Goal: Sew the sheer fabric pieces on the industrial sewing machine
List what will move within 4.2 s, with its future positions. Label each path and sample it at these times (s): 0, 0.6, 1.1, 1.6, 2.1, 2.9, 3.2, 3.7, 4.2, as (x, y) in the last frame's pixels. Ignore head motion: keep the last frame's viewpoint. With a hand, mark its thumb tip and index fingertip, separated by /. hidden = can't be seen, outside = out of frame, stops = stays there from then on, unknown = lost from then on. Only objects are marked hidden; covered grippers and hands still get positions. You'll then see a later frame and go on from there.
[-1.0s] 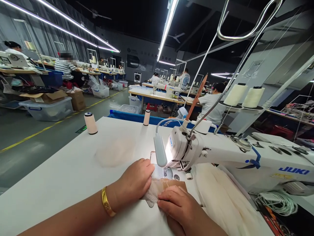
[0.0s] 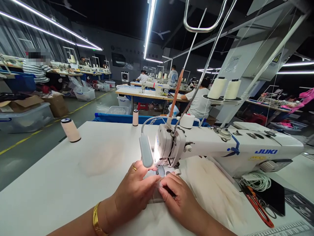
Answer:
sheer pale peach fabric piece: (157, 195) (156, 196) (158, 196) (163, 209) (165, 221) (158, 207) (160, 201) (161, 190) (157, 189)
left hand: (150, 180)/(159, 180) (150, 179)/(159, 184) (150, 179)/(154, 187) (155, 187)/(159, 195) (153, 195)/(150, 204) (155, 185)/(154, 194) (155, 190)/(157, 190) (156, 190)/(157, 188) (150, 188)/(157, 191)
right hand: (163, 186)/(165, 194) (162, 187)/(164, 195) (159, 195)/(159, 185) (169, 194)/(165, 199) (165, 195)/(167, 196) (163, 191)/(158, 193) (166, 184)/(161, 188) (167, 181)/(159, 180) (161, 202)/(164, 201)

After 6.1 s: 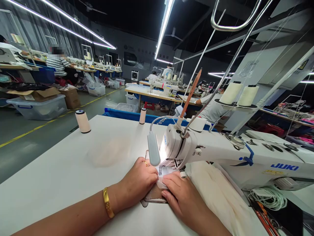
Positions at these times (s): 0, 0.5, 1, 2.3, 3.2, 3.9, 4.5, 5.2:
sheer pale peach fabric piece: (161, 182) (160, 179) (161, 178) (162, 184) (158, 176) outside (99, 156) (105, 155)
left hand: (154, 175)/(154, 185) (155, 177)/(157, 174) (154, 196)/(156, 196) (156, 187)/(156, 196) (151, 175)/(150, 181) (112, 217)/(106, 211) (93, 135)/(86, 142) (93, 139)/(90, 145)
right hand: (166, 190)/(161, 188) (167, 188)/(161, 183) (167, 191)/(159, 189) (173, 185)/(161, 181) (169, 180)/(161, 174) (111, 220)/(124, 204) (111, 140)/(120, 142) (120, 140)/(124, 138)

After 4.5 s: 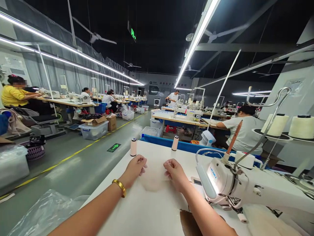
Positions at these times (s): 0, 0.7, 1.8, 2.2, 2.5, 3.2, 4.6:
left hand: (152, 158)/(145, 162) (149, 160)/(145, 165) (146, 162)/(144, 165) (146, 163)/(145, 165) (145, 161)/(144, 164) (144, 162)/(145, 164) (145, 164)/(144, 162)
right hand: (162, 162)/(166, 165) (165, 163)/(167, 162) (165, 167)/(168, 157) (167, 172)/(168, 163) (166, 175)/(166, 167) (159, 175)/(157, 170) (158, 175)/(155, 174)

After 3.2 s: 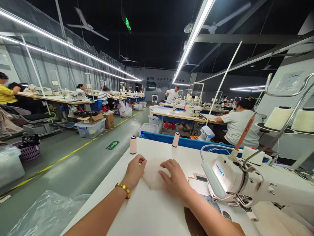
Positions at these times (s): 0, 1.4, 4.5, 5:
sheer pale peach fabric piece: (154, 175) (153, 176) (164, 174) (164, 174)
right hand: (161, 173)/(159, 168) (161, 173)/(157, 172) outside unknown

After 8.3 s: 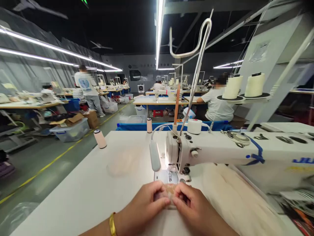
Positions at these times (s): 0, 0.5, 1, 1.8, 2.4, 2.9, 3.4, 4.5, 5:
sheer pale peach fabric piece: (170, 202) (170, 216) (171, 216) (170, 216) (170, 216) (171, 205) (168, 215) (174, 225) (173, 216)
left hand: (169, 202)/(161, 203) (170, 198)/(165, 202) (172, 194)/(169, 201) (172, 194)/(165, 196) (175, 197)/(173, 192) (172, 208)/(169, 203) (171, 207)/(169, 207) (169, 194)/(168, 197) (168, 190)/(168, 200)
right hand: (173, 199)/(180, 206) (172, 196)/(175, 201) (171, 193)/(175, 199) (172, 193)/(173, 196) (172, 192)/(175, 201) unknown

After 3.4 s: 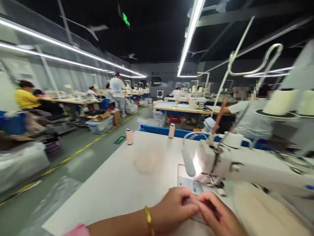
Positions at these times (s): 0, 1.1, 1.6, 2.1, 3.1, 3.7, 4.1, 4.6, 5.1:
sheer pale peach fabric piece: (196, 218) (200, 231) (200, 222) (202, 214) (201, 192) (201, 194) (200, 204) (199, 199) (201, 197)
left hand: (201, 211)/(197, 211) (195, 199)/(194, 202) (194, 194)/(194, 205) (193, 200)/(197, 199) (191, 193)/(193, 196) (204, 198)/(199, 208) (202, 207)/(195, 216) (191, 194)/(195, 203) (197, 193)/(196, 203)
right hand: (199, 203)/(195, 203) (202, 197)/(204, 203) (207, 201)/(201, 204) (209, 198)/(199, 192) (211, 197)/(207, 203) (211, 196)/(213, 210) (206, 208)/(216, 223) (198, 218)/(202, 206) (209, 201)/(204, 206)

